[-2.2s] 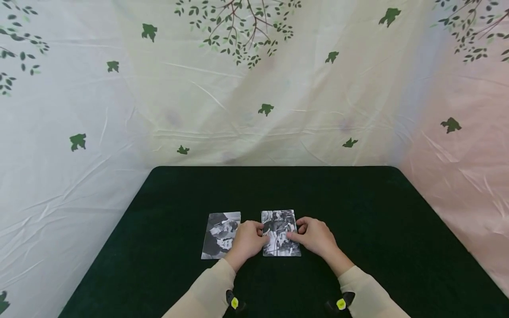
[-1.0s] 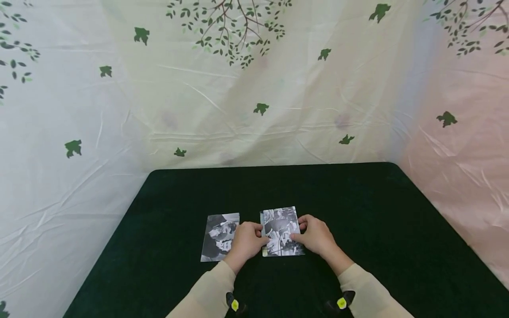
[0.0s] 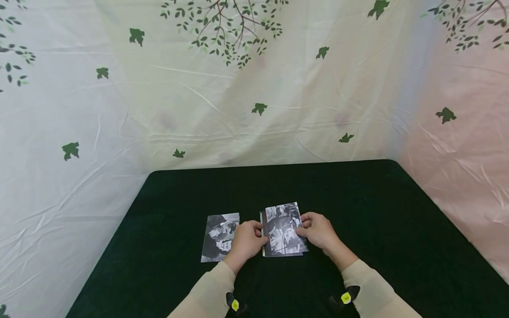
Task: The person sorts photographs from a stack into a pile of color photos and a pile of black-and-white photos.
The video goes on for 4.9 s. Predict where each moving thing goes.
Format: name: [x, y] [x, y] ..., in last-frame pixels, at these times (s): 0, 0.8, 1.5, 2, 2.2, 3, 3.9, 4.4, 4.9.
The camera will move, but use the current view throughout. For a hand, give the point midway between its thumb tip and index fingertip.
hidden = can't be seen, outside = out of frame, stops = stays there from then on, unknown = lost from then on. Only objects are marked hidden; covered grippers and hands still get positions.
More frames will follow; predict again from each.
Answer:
black-and-white photo of a busy scene: [285, 228] [286, 226] [284, 225] [282, 225] [280, 225] [275, 225] [228, 227] [220, 234] [221, 237]
left hand: [266, 232] [266, 225] [267, 224] [266, 222] [264, 221] [258, 222] [212, 224] [204, 231] [206, 235]
right hand: [299, 225] [301, 220] [300, 219] [298, 218] [297, 218] [292, 217] [246, 221] [235, 228] [236, 232]

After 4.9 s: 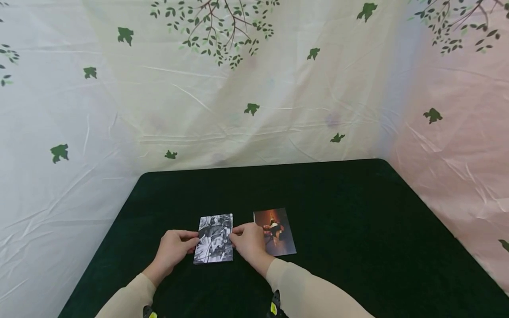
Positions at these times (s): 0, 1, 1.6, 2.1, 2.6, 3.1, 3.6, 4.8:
left hand: [200, 237] [203, 243] [203, 246] [205, 234] [253, 231] [255, 230] [255, 233] [256, 234]
right hand: [231, 233] [234, 235] [235, 239] [276, 217] [294, 222] [286, 223] [283, 226] [285, 228]

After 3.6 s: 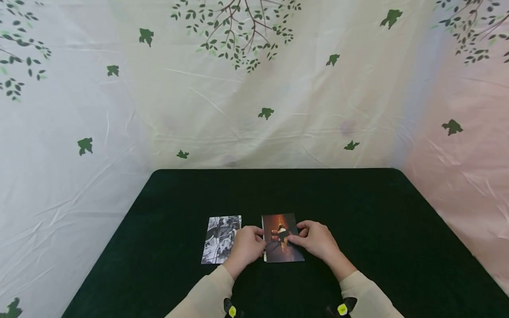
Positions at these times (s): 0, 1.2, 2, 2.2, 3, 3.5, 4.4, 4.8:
dark orange color photo: [282, 238] [284, 238] [289, 234] [291, 234] [303, 226] [332, 231] [334, 235] [334, 236]
left hand: [266, 237] [267, 239] [267, 239] [267, 239] [282, 230] [318, 234] [321, 237] [322, 239]
right hand: [294, 232] [296, 233] [305, 228] [306, 225] [319, 216] [348, 224] [348, 229] [347, 229]

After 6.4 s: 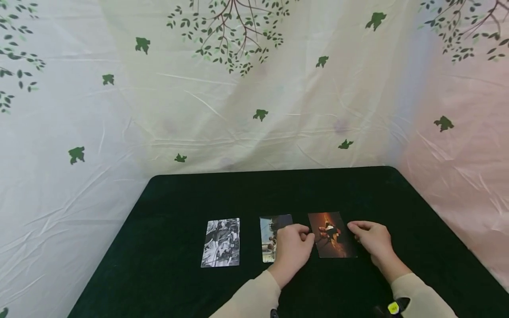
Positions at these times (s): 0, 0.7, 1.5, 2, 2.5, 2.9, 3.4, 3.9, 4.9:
left hand: [312, 231] [254, 220] [262, 234] [266, 236] [266, 236] [266, 236] [266, 236] [267, 238] [259, 227]
right hand: [350, 223] [291, 223] [288, 235] [290, 236] [290, 237] [290, 236] [290, 236] [291, 236] [292, 221]

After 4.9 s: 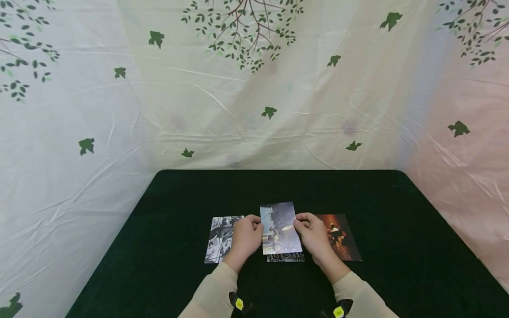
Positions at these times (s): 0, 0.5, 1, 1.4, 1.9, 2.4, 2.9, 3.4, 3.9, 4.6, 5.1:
color photo of an outdoor scene with blue sky: [280, 228] [278, 221] [280, 215] [279, 215] [292, 216] [321, 221] [336, 230] [335, 234] stops
left hand: [263, 222] [261, 215] [262, 207] [261, 206] [274, 209] [302, 214] [321, 225] [319, 230] stops
right hand: [296, 218] [296, 215] [296, 208] [296, 207] [308, 207] [339, 215] [354, 225] [349, 228] [347, 229] [345, 232] [345, 233]

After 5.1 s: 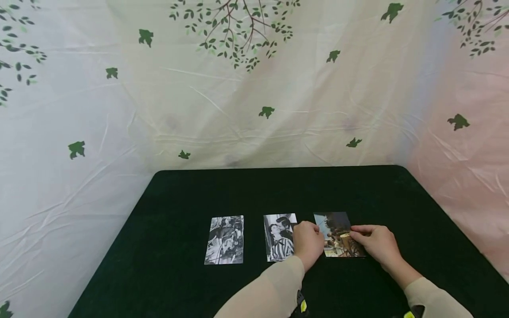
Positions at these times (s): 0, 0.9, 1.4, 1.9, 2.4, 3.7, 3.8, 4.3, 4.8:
color photo of an outdoor scene with blue sky: [338, 234] [341, 243] stops
left hand: [322, 233] [325, 240] [314, 228] [266, 228] [266, 238] stops
right hand: [351, 231] [355, 240] [362, 235] [317, 240] [296, 244] [292, 243] stops

